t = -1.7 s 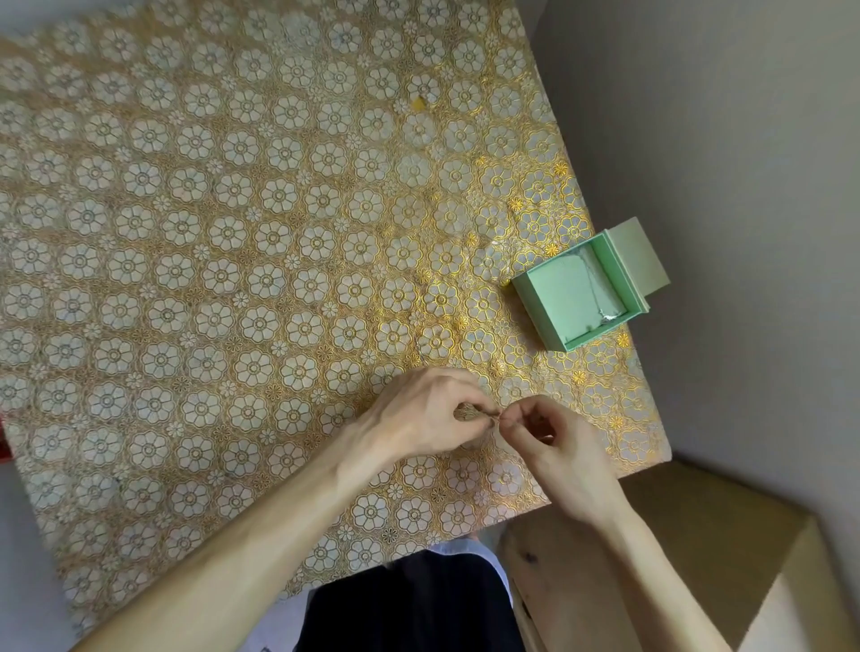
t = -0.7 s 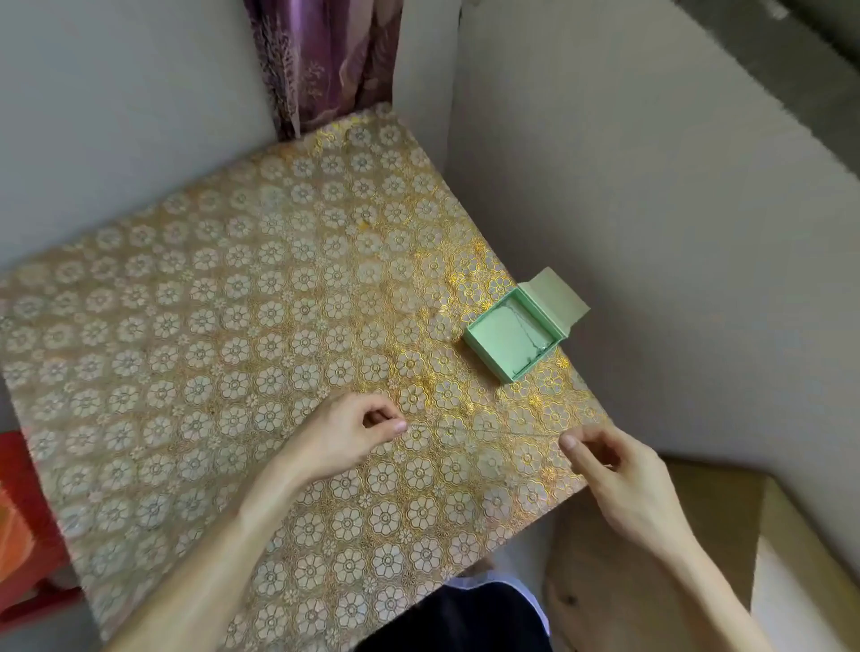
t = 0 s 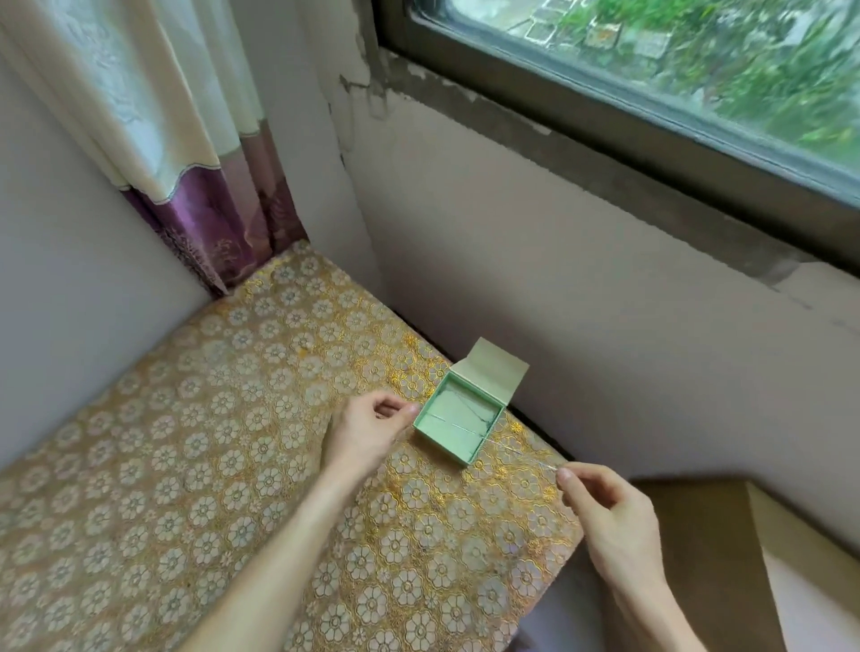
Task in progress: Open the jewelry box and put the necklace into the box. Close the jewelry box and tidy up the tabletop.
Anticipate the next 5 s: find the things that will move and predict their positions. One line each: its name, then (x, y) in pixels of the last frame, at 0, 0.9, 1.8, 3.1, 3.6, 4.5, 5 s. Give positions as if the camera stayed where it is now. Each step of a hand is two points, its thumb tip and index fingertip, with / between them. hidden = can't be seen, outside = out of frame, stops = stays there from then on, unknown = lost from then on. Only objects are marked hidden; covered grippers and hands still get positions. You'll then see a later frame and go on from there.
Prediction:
thin silver necklace: (490, 444) (456, 406) (461, 419) stops
left hand: (416, 402)/(409, 406) (438, 383)/(432, 387) (440, 409)/(445, 395) (425, 418)/(425, 413) (425, 396)/(433, 388) (361, 569)/(355, 540) outside
right hand: (559, 471)/(557, 474) (472, 416)/(469, 418) (474, 430)/(483, 423) (478, 428)/(483, 433) (479, 427)/(484, 424) (503, 587)/(490, 574) outside

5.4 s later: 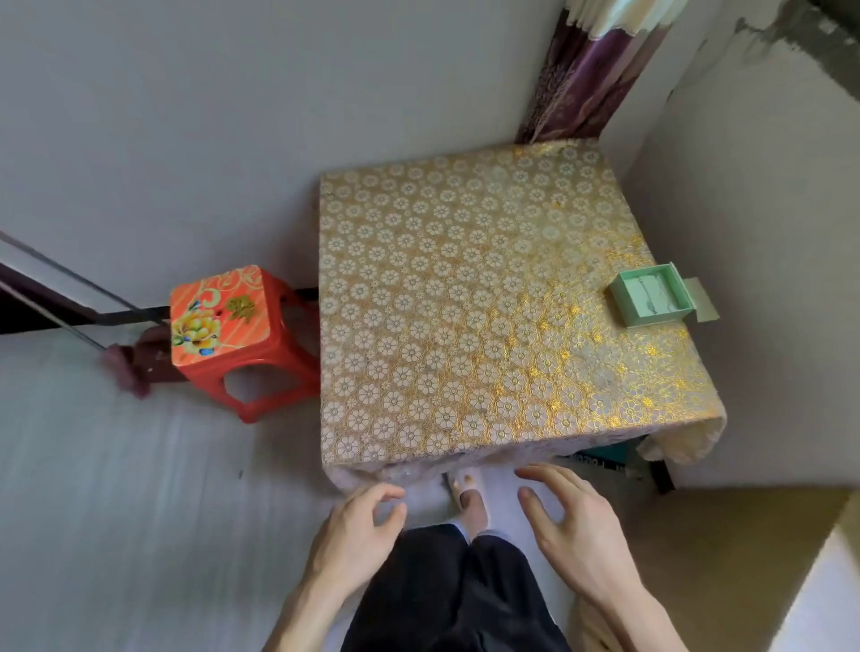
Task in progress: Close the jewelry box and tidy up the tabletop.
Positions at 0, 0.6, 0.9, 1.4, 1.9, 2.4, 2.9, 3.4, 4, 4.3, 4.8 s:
thin silver necklace: hidden hidden hidden hidden (326, 190) (326, 190) (327, 190) (328, 190) (336, 200) (344, 219) (345, 220)
left hand: (402, 501)/(405, 491) (198, 550)/(207, 541) (103, 476)/(116, 467) (133, 354)/(145, 351) (219, 252)/(230, 254) (305, 196)/(312, 203) (335, 193)/(342, 184) (326, 196)/(329, 194) (339, 203)/(338, 206) (345, 221)/(344, 225) (346, 229)/(348, 230)
right hand: (521, 492)/(512, 475) (263, 490)/(261, 477) (180, 458)/(165, 449) (190, 315)/(182, 309) (259, 250)/(264, 249) (322, 214)/(324, 211) (371, 210)/(384, 209) (371, 222)/(394, 213) (370, 215)/(389, 211) (353, 219)/(347, 226) (348, 224)/(344, 225)

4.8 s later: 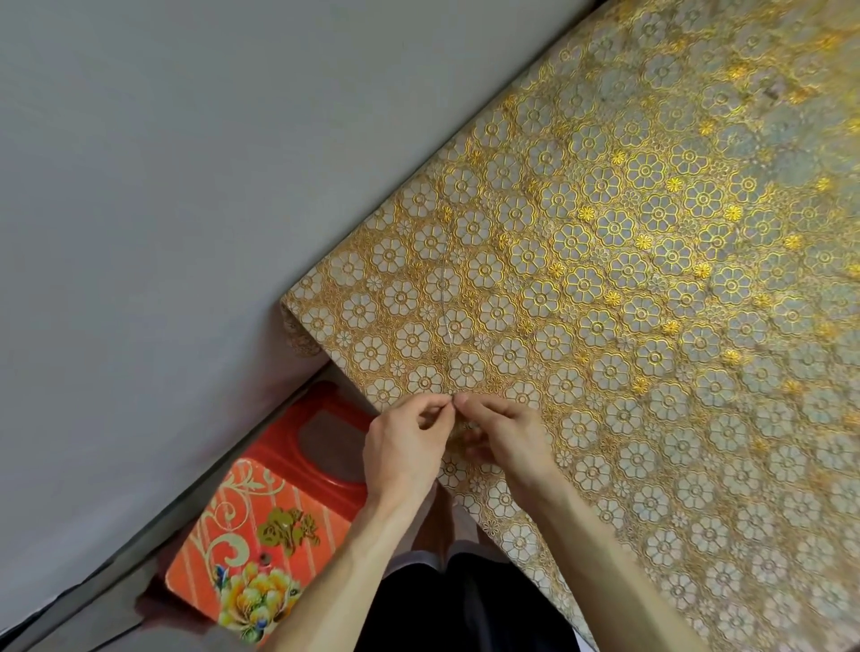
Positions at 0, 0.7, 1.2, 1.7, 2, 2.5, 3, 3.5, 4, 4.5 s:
thin silver necklace: (453, 399) (511, 434) outside outside outside outside outside outside outside outside
left hand: (451, 400)/(451, 397) (445, 422)/(427, 370) (488, 485)/(478, 438) outside outside outside outside outside outside outside
right hand: (458, 397)/(448, 403) (514, 425)/(513, 448) outside outside outside outside outside outside outside outside

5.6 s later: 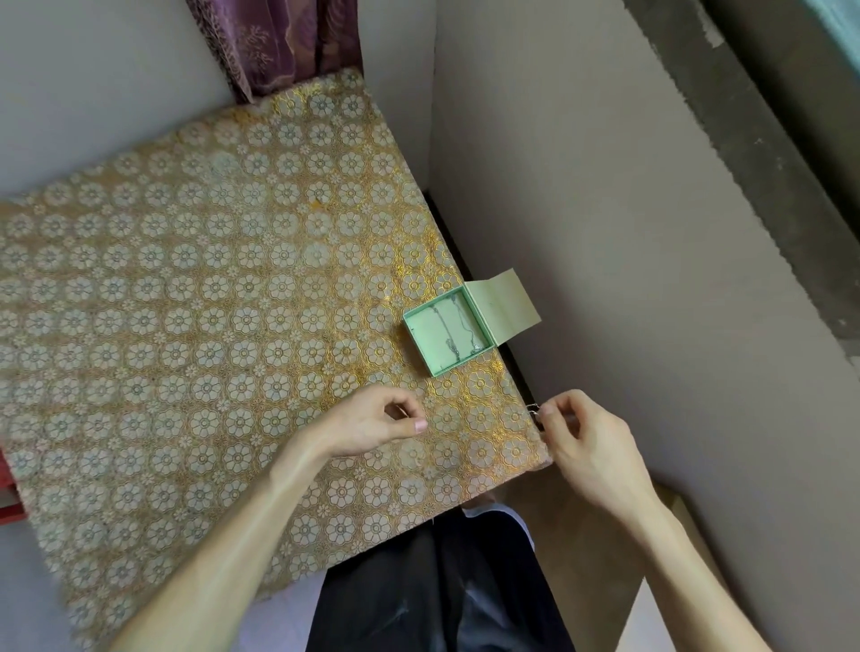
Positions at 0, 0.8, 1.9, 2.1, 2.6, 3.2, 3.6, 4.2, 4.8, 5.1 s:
thin silver necklace: (484, 418) (467, 353) (431, 342) (434, 344) (432, 347) (428, 337) (428, 337) (428, 337) hidden hidden
left hand: (427, 426)/(426, 424) (426, 313)/(424, 312) (423, 313)/(421, 312) (430, 320)/(438, 315) (432, 328)/(438, 314) (455, 361)/(413, 289) (461, 375)/(418, 296) (449, 350)/(412, 294) (394, 365)/(387, 357) (397, 363)/(380, 346)
right hand: (547, 403)/(545, 420) (512, 378)/(510, 395) (446, 351)/(447, 359) (447, 353)/(447, 366) (449, 357)/(447, 364) (505, 340)/(505, 326) (515, 327)/(518, 326) (534, 334)/(536, 311) (454, 360)/(459, 337) (454, 346)/(469, 308)

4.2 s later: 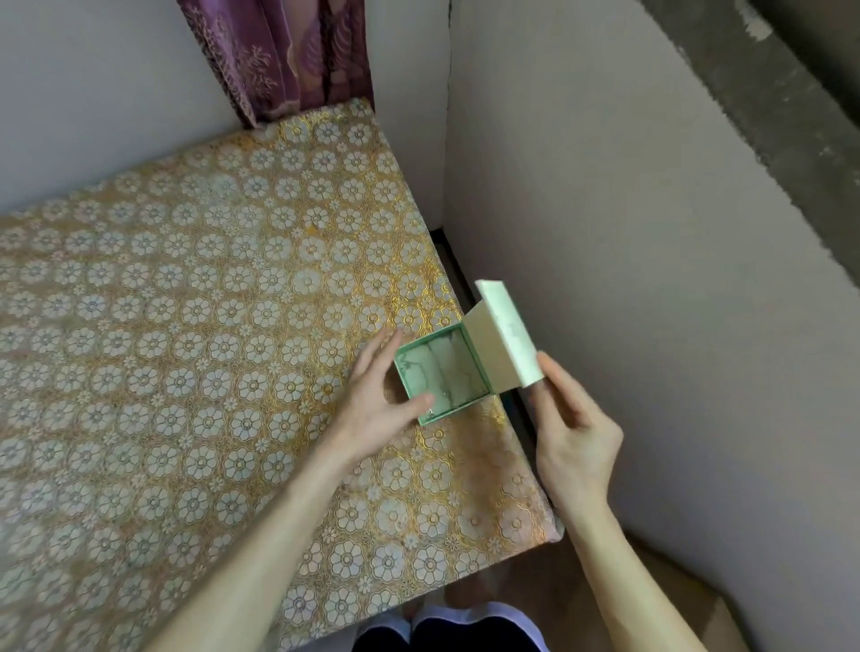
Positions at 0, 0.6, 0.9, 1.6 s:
mint green jewelry box: (446, 371) (425, 382) (429, 380) (433, 368)
left hand: (438, 394)/(402, 327) (374, 409)/(368, 398) (381, 406)/(364, 385) (413, 381)/(398, 380)
right hand: (538, 382)/(542, 355) (444, 407)/(451, 381) (446, 390)/(466, 347) (451, 375)/(471, 333)

